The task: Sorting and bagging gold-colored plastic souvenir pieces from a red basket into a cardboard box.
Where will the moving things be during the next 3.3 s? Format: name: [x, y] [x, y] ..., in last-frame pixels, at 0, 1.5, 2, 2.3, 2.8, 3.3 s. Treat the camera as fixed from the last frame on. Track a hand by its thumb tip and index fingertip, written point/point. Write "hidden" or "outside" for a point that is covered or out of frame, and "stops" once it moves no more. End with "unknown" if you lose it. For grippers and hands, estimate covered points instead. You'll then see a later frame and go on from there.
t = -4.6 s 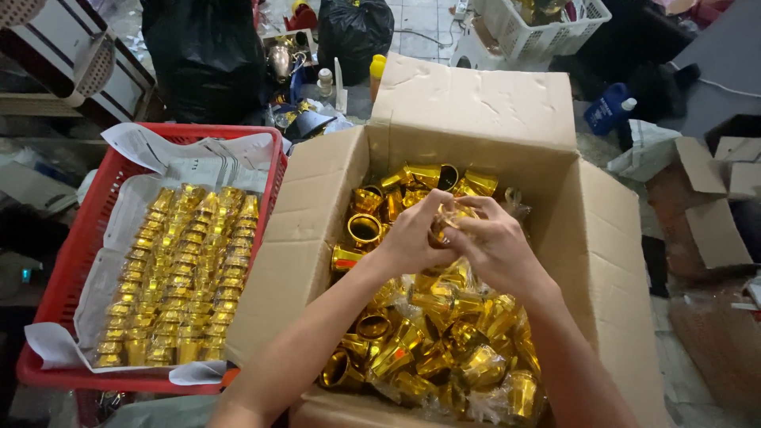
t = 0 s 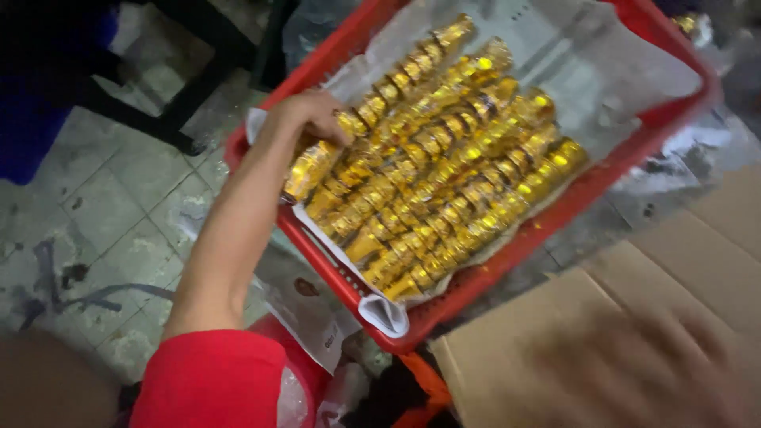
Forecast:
stack of wrapped gold cups: [312, 166] [394, 57] [310, 153] [311, 131] [316, 130] [299, 128]
left hand: [343, 145]/[338, 116] [393, 64]/[397, 25] [334, 120]/[356, 81] [327, 118]/[338, 91] [299, 144]/[330, 102] [283, 169]/[278, 131]

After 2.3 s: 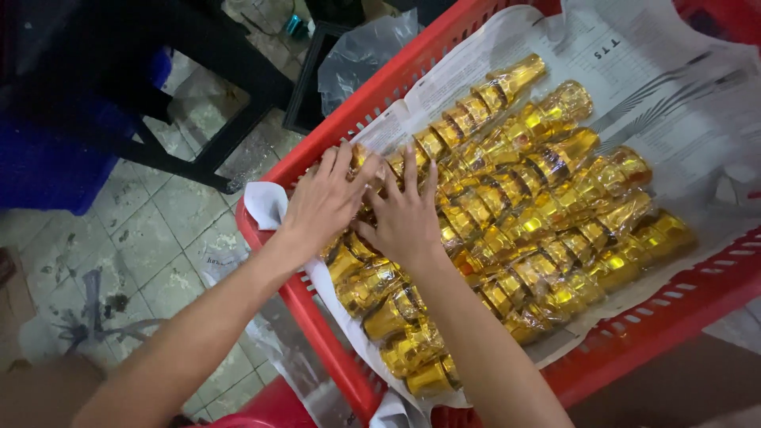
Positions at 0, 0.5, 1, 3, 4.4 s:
stack of wrapped gold cups: [345, 196] [350, 194] [330, 191] [338, 211] [338, 211]
left hand: [362, 186]/[376, 158] [329, 214]/[367, 169] [311, 240]/[307, 198] outside unknown
right hand: [349, 225]/[369, 185] [381, 192]/[386, 175] [363, 169]/[366, 173] outside outside

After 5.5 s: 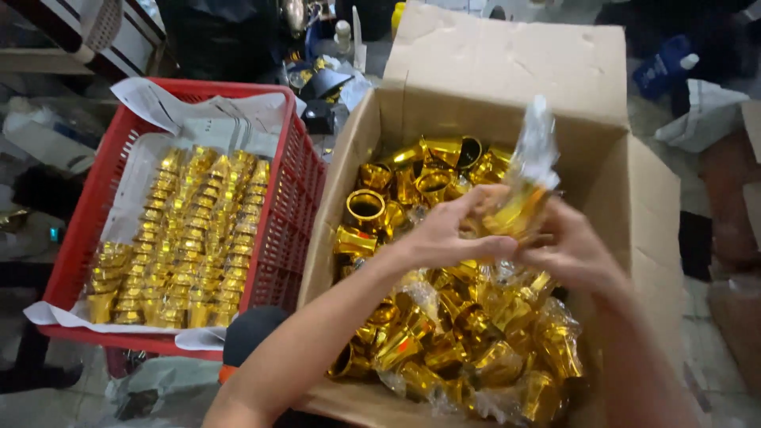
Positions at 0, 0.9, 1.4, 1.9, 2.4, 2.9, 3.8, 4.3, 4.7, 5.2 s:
gold cup in clear plastic bag: [518, 204] [475, 233] [472, 213] [460, 205] [469, 225] [473, 232] [449, 189] [456, 194] [456, 194] [462, 206]
gold plastic cup: hidden hidden hidden hidden hidden hidden [672, 178] [612, 189] [561, 201] [553, 206]
left hand: [516, 255]/[510, 196] [465, 259]/[486, 211] [470, 245]/[462, 209] [455, 236]/[448, 201] [452, 250]/[466, 210] [451, 253]/[466, 218] [438, 215]/[438, 167] [439, 218]/[449, 179] [440, 217]/[452, 180] [452, 227]/[464, 193]
right hand: [502, 257]/[507, 209] [504, 215]/[514, 211] [527, 206]/[530, 218] [517, 228]/[536, 251] [519, 237]/[504, 236] [498, 249]/[502, 249] [640, 198]/[689, 161] [624, 187]/[616, 171] [584, 199]/[556, 190] [544, 213]/[553, 204]

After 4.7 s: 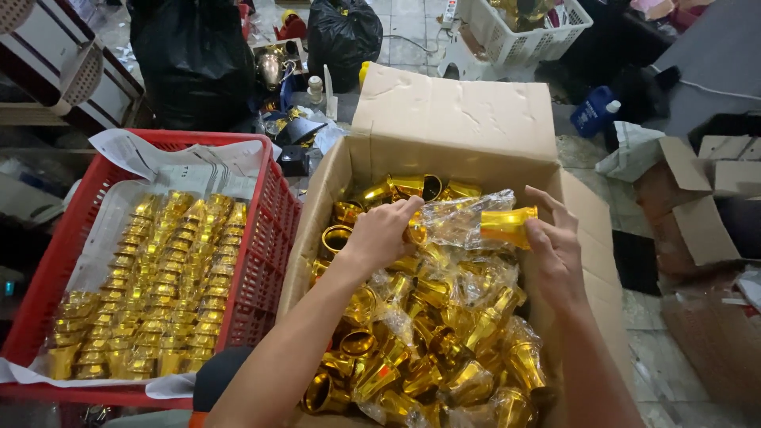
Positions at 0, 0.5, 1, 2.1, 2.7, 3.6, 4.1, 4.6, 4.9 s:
gold cup in clear plastic bag: [422, 226] [428, 236] [445, 242] [438, 251] [438, 250] [443, 263] [444, 280] stops
gold plastic cup: [508, 226] [503, 231] [496, 235] [461, 243] [458, 243] [452, 255] [446, 284] stops
left hand: [410, 247]/[418, 213] [421, 256]/[429, 225] [464, 253]/[445, 250] [442, 250]/[441, 262] [440, 245]/[429, 265] [437, 251]/[423, 268] [439, 261]/[423, 268] [437, 270]/[428, 272] [452, 266]/[423, 270]
right hand: [524, 223]/[504, 217] [496, 238]/[503, 230] [477, 249]/[491, 247] [445, 272]/[457, 265] [447, 272]/[453, 266] [445, 285]/[445, 277] [447, 267]/[449, 246] [450, 265]/[448, 264] [453, 257]/[453, 258]

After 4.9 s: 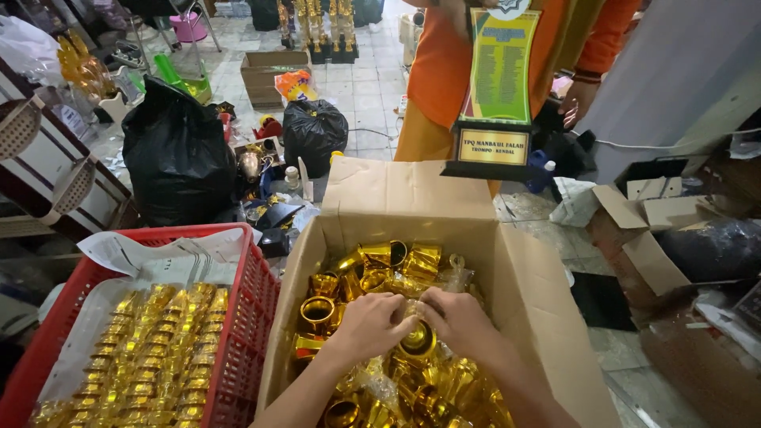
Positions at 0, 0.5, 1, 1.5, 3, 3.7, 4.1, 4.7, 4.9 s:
gold cup in clear plastic bag: [414, 336] [411, 322] [408, 317] [414, 312] [370, 270] [367, 270] [381, 283] [394, 298] [396, 301]
gold plastic cup: [415, 336] [413, 321] [408, 313] [415, 310] hidden hidden hidden hidden hidden
gold plastic cup: hidden hidden hidden hidden hidden [433, 305] [466, 272] [444, 295] [435, 294]
left hand: [418, 317]/[393, 325] [405, 301]/[398, 309] [379, 309]/[387, 306] [395, 301]/[396, 291] [384, 289]/[367, 258] [379, 290]/[363, 259] [374, 305]/[373, 268] [386, 322]/[386, 278] [392, 324]/[392, 281]
right hand: [418, 308]/[419, 311] [413, 315]/[424, 290] [430, 317]/[442, 325] [441, 301]/[454, 303] [412, 413]/[430, 391] [427, 335]/[427, 290] [465, 293]/[494, 251] [449, 288]/[455, 296] [444, 286]/[441, 294]

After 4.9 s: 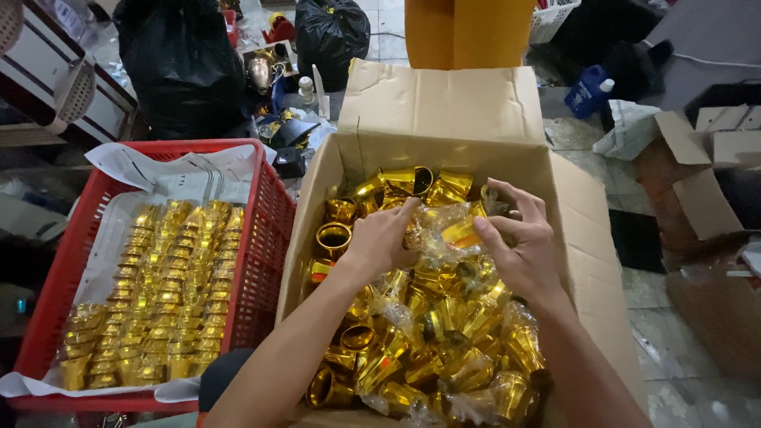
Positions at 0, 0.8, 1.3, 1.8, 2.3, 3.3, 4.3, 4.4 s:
gold cup in clear plastic bag: [419, 232] [427, 238] [435, 243] [440, 251] [442, 248] [462, 265] [459, 260] [456, 255]
gold plastic cup: [466, 229] [450, 218] [454, 231] [471, 229] [461, 237] [467, 265] hidden hidden
left hand: [412, 255]/[415, 211] [432, 271]/[429, 215] [449, 276]/[435, 231] [445, 279]/[442, 235] [456, 265]/[456, 223] [456, 305]/[455, 224] [467, 305]/[472, 254] [465, 302]/[480, 237]
right hand: [479, 222]/[473, 230] [456, 232]/[469, 237] [457, 240]/[457, 229] [475, 235]/[476, 234] [467, 282]/[477, 242] [487, 234]/[480, 227] [472, 251]/[495, 210] [486, 233]/[495, 229]

